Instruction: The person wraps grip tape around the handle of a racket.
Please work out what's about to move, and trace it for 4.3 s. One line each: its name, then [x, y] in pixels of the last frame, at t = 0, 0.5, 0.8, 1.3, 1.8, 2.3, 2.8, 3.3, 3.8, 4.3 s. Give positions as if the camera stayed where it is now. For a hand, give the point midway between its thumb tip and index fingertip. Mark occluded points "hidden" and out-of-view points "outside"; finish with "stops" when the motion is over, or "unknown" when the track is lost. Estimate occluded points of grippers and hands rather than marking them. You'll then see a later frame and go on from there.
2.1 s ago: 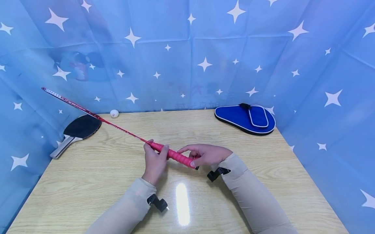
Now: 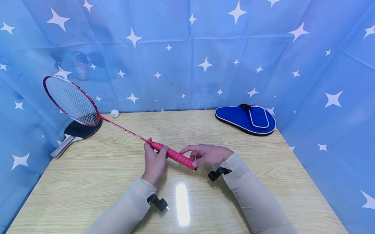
pink grip tape: [177, 157] [177, 157] [177, 158] [176, 156] [176, 156] [177, 155] [177, 156] [177, 156] [177, 154] [178, 149]
right hand: [190, 160] [190, 161] [189, 162] [190, 161] [189, 160] [190, 160] [191, 160] [192, 158] [195, 156] [199, 149]

